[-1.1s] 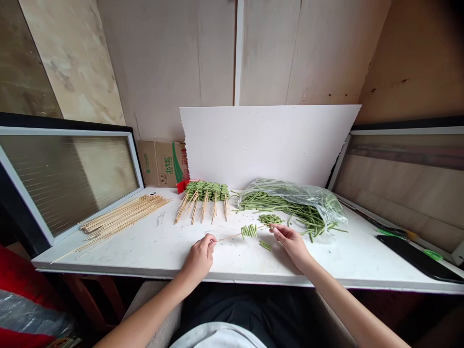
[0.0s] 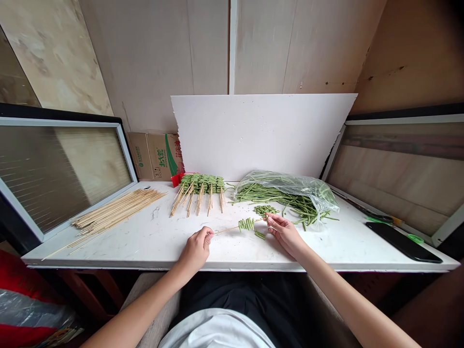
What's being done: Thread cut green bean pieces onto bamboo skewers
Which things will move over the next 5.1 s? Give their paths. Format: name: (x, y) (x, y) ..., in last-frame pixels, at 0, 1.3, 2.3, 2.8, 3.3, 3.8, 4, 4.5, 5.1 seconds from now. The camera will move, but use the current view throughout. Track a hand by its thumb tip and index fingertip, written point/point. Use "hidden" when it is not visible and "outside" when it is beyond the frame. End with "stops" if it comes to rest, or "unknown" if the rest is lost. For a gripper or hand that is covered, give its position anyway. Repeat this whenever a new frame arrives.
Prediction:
cut green bean piece: (267, 218) (264, 220) (254, 229) (256, 225) (256, 226) hidden hidden hidden hidden
cut green bean piece: hidden hidden hidden hidden hidden (262, 233) (262, 231) (264, 220) (265, 220)
right hand: (269, 219)/(266, 215) (268, 219)/(264, 220) (257, 227)/(258, 230) (257, 225)/(257, 229) (257, 227)/(259, 234) (262, 232)/(265, 236) (263, 230)/(265, 232) (271, 217)/(264, 220) (268, 220)/(264, 221)

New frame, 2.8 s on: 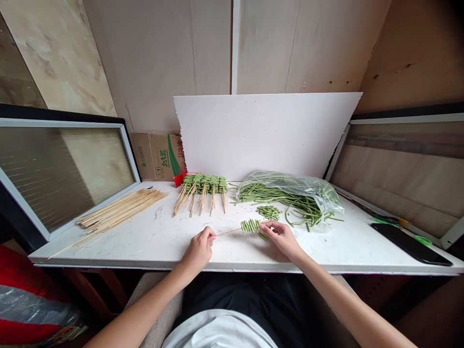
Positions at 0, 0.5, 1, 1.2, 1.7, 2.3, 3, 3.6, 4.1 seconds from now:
cut green bean piece: hidden hidden (265, 234) (265, 232) (267, 221) stops
right hand: (261, 226)/(260, 230) (260, 228)/(262, 235) (266, 233)/(268, 237) (266, 230)/(268, 233) (274, 218)/(268, 221) (272, 221)/(267, 222) (272, 220)/(267, 221) (272, 220)/(268, 222) (271, 223)/(269, 225)

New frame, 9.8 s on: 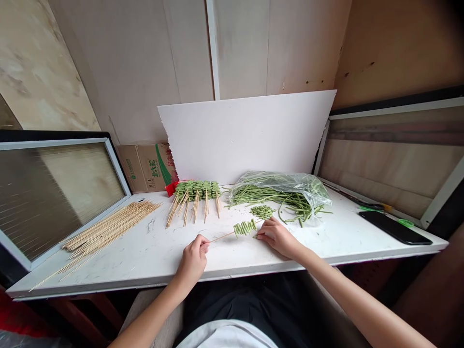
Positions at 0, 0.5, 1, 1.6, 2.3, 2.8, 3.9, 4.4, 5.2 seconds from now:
cut green bean piece: (257, 236) (264, 221) (263, 224) stops
right hand: (257, 235)/(257, 238) (265, 223)/(264, 224) (266, 224)/(265, 229) (264, 224)/(261, 225) stops

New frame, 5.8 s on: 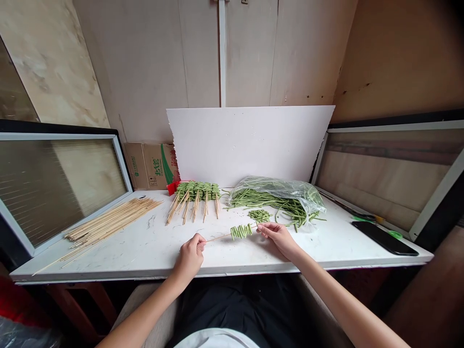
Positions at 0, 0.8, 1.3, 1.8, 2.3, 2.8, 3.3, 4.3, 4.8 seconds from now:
bamboo skewer with green bean pieces: (230, 234) (231, 238) (230, 232) (216, 224) (217, 232) stops
left hand: (200, 244)/(203, 246) (200, 246)/(204, 249) (202, 242)/(205, 246) (193, 237)/(195, 236) (194, 240)/(197, 242) stops
right hand: (260, 227)/(258, 230) (255, 231)/(255, 235) (262, 223)/(257, 228) (280, 217)/(279, 215) (301, 229)/(288, 217) (309, 232)/(296, 227) (308, 229)/(294, 224) (303, 226)/(294, 225) (301, 225)/(293, 225)

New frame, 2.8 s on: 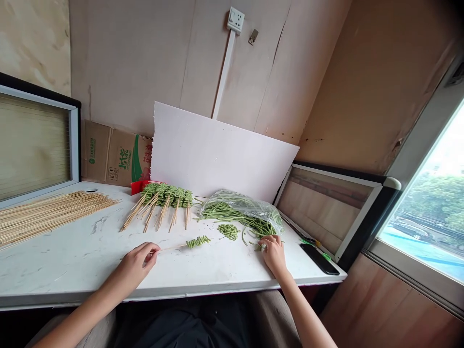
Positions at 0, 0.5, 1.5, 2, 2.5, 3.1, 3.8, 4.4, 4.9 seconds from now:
bamboo skewer with green bean pieces: (184, 246) (184, 246) (183, 246) (182, 246) (182, 246) (175, 246) stops
long green bean: hidden hidden hidden hidden hidden (224, 211) (244, 196) (257, 196) (306, 141)
right hand: (269, 249)/(259, 244) (268, 247)/(258, 240) (265, 244)/(258, 242) (263, 242)/(257, 242) (239, 223)/(232, 220) (225, 217)/(221, 216) (237, 189)/(236, 184) (268, 166)/(269, 164) (315, 130)/(321, 126)

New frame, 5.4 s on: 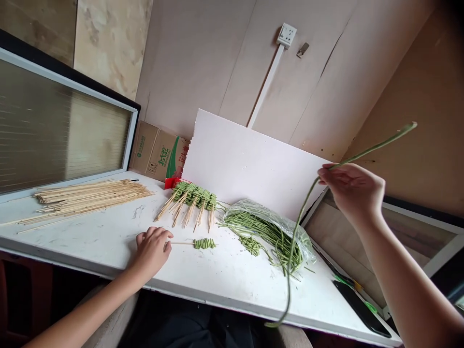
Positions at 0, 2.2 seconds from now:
bamboo skewer with green bean pieces: (191, 244) (180, 240)
long green bean: (308, 194) (171, 192)
left hand: (169, 241)/(173, 240) (183, 187)/(183, 198)
right hand: (317, 172)/(322, 173) (266, 226)/(264, 229)

